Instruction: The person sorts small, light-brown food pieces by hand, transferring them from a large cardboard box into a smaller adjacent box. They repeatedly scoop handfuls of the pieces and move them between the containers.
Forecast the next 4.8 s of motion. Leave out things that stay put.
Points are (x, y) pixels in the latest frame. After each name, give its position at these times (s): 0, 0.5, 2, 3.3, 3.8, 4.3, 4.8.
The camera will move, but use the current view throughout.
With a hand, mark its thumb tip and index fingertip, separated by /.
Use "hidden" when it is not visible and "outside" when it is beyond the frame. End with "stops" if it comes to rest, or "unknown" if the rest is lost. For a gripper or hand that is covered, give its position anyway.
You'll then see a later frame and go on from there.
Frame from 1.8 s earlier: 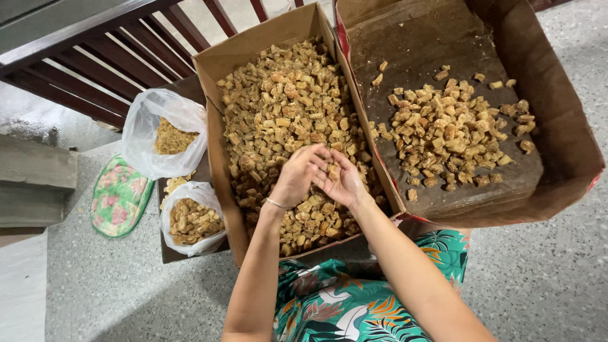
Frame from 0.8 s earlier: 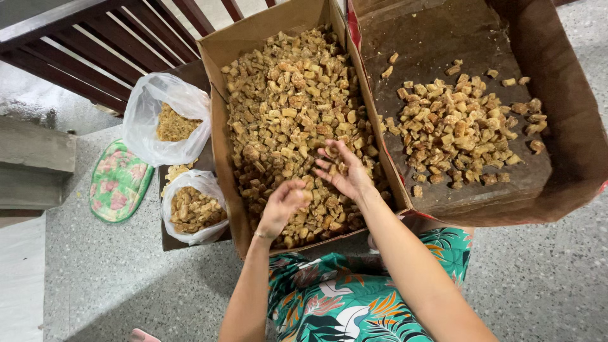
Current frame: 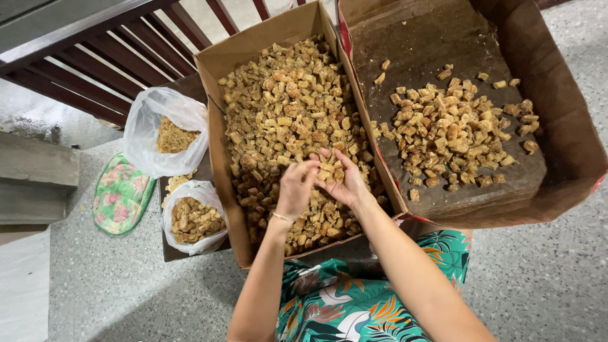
handful of light-brown food pieces: (330, 170) (331, 169) (454, 123) hidden hidden hidden hidden
handful of light-brown food pieces: hidden hidden hidden (327, 173) (326, 177) (329, 175) (352, 168)
left hand: (316, 171)/(318, 162) (308, 175)/(311, 167) (307, 211)/(301, 190) (299, 160)/(306, 161) (295, 160)/(315, 156) (287, 170)/(289, 160) (301, 212)/(299, 198)
right hand: (338, 151)/(322, 150) (343, 150)/(322, 144) (465, 108)/(459, 104) (344, 146)/(310, 158) (342, 153)/(311, 157) (337, 154)/(320, 161) (361, 148)/(346, 150)

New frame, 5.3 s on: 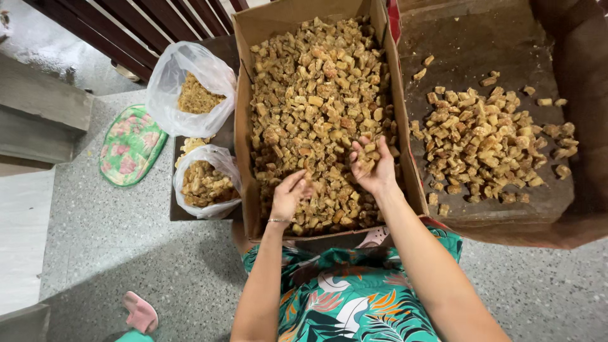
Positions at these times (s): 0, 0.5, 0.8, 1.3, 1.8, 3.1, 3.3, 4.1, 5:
handful of light-brown food pieces: (368, 156) (353, 162) (369, 159) (353, 163) (349, 168) (339, 163) (341, 163) (336, 171) (339, 172)
left hand: (303, 181)/(306, 172) (335, 163)/(333, 147) (334, 196)/(330, 176) (309, 178)/(313, 165) (332, 154)/(335, 138) (319, 143)/(329, 144) (308, 140)/(317, 142) (321, 161)/(317, 149) (327, 163)/(323, 150)
right hand: (383, 136)/(363, 139) (370, 137)/(344, 141) (378, 137)/(367, 141) (364, 138)/(342, 142) (353, 144)/(337, 155) (352, 135)/(324, 140) (352, 138)/(327, 137) (332, 153)/(326, 154) (333, 152)/(325, 154)

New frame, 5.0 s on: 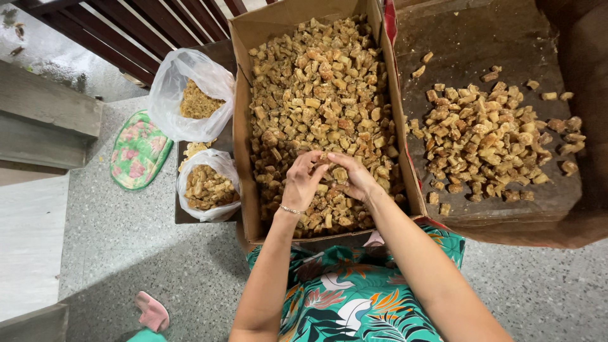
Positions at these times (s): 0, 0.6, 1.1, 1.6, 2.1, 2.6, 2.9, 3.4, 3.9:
handful of light-brown food pieces: (337, 174) (334, 175) (332, 173) (339, 165) (342, 162) (363, 153) (478, 94) hidden hidden
left hand: (325, 166)/(320, 153) (322, 171)/(323, 159) (318, 163)/(316, 152) (326, 159)/(326, 145) (326, 148)/(336, 138) (318, 220)/(295, 186) (316, 211)/(297, 187) (324, 218)/(301, 181) (316, 210)/(310, 191)
right hand: (330, 154)/(323, 157) (332, 154)/(324, 158) (334, 149)/(320, 158) (346, 140)/(328, 142) (353, 140)/(332, 141) (368, 131)/(358, 121) (483, 82)/(502, 64) (471, 123)/(517, 104) (410, 93)/(422, 69)

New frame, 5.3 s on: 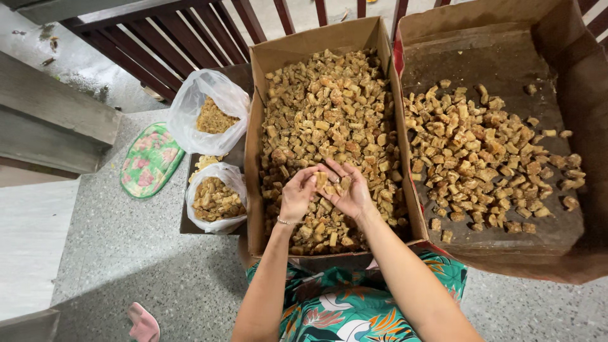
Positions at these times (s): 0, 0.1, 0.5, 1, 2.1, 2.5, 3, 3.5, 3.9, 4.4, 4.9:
handful of light-brown food pieces: (333, 183) (333, 184) (347, 173) (339, 179) (348, 177) (350, 177) (349, 178) (349, 178) (338, 183) (334, 184) (340, 182)
left hand: (315, 178)/(318, 169) (316, 178)/(319, 167) (333, 229)/(328, 205) (305, 196)/(304, 187) (350, 232)/(345, 208) (310, 225)/(311, 210) (327, 226)/(323, 207) (312, 190)/(319, 184) (319, 175)/(324, 163) (310, 167)/(311, 153) (271, 181)/(270, 165)
right hand: (346, 163)/(326, 159) (347, 160)/(323, 159) (363, 157)/(344, 151) (355, 158)/(333, 158) (362, 159)/(345, 157) (368, 156)/(346, 154) (367, 156)/(346, 153) (369, 156)/(343, 152) (358, 157)/(329, 157) (354, 159)/(330, 161) (354, 157)/(336, 159)

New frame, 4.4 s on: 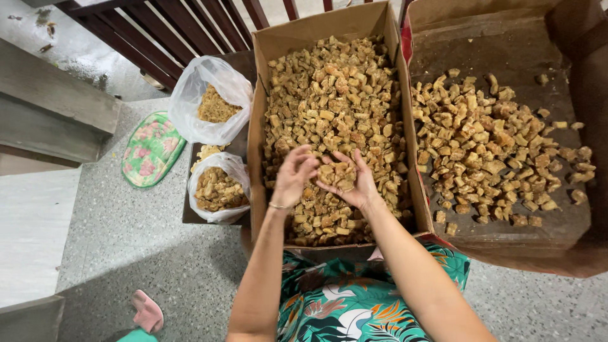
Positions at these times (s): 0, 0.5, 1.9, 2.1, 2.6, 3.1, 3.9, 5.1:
handful of light-brown food pieces: (338, 175) (344, 173) (330, 183) (330, 183) (336, 180) (343, 173) (386, 152) hidden
left hand: (314, 157)/(314, 144) (273, 171)/(273, 155) (321, 177)/(316, 162) (321, 172)/(318, 168) (324, 172)/(330, 164) (330, 161)/(338, 148) (314, 192)/(297, 173) (328, 148)/(322, 134)
right hand: (359, 149)/(334, 151) (358, 147)/(340, 150) (327, 165)/(323, 170) (329, 167)/(326, 170) (348, 149)/(328, 161) (353, 149)/(329, 155) (395, 137)/(392, 138) (351, 161)/(354, 146)

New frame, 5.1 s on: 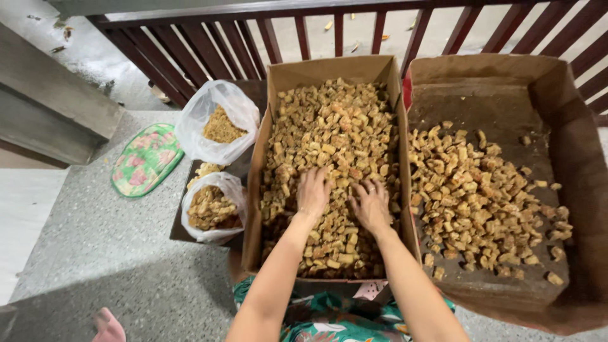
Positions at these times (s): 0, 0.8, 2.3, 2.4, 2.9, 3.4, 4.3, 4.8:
handful of light-brown food pieces: hidden (320, 207) (323, 213) (323, 211) (350, 213) (353, 212) (347, 209) (336, 219)
left hand: (330, 182)/(325, 169) (314, 201)/(320, 198) (305, 198)/(315, 205) (304, 197)/(314, 203) (291, 179)/(289, 172) (289, 181)/(277, 168) (291, 192)/(287, 184) (316, 216)/(315, 201)
right hand: (350, 198)/(354, 183) (325, 196)/(320, 199) (330, 200)/(322, 204) (333, 198)/(322, 200) (347, 191)/(339, 195) (349, 190)/(341, 193) (346, 190)/(338, 189) (334, 197)/(323, 206)

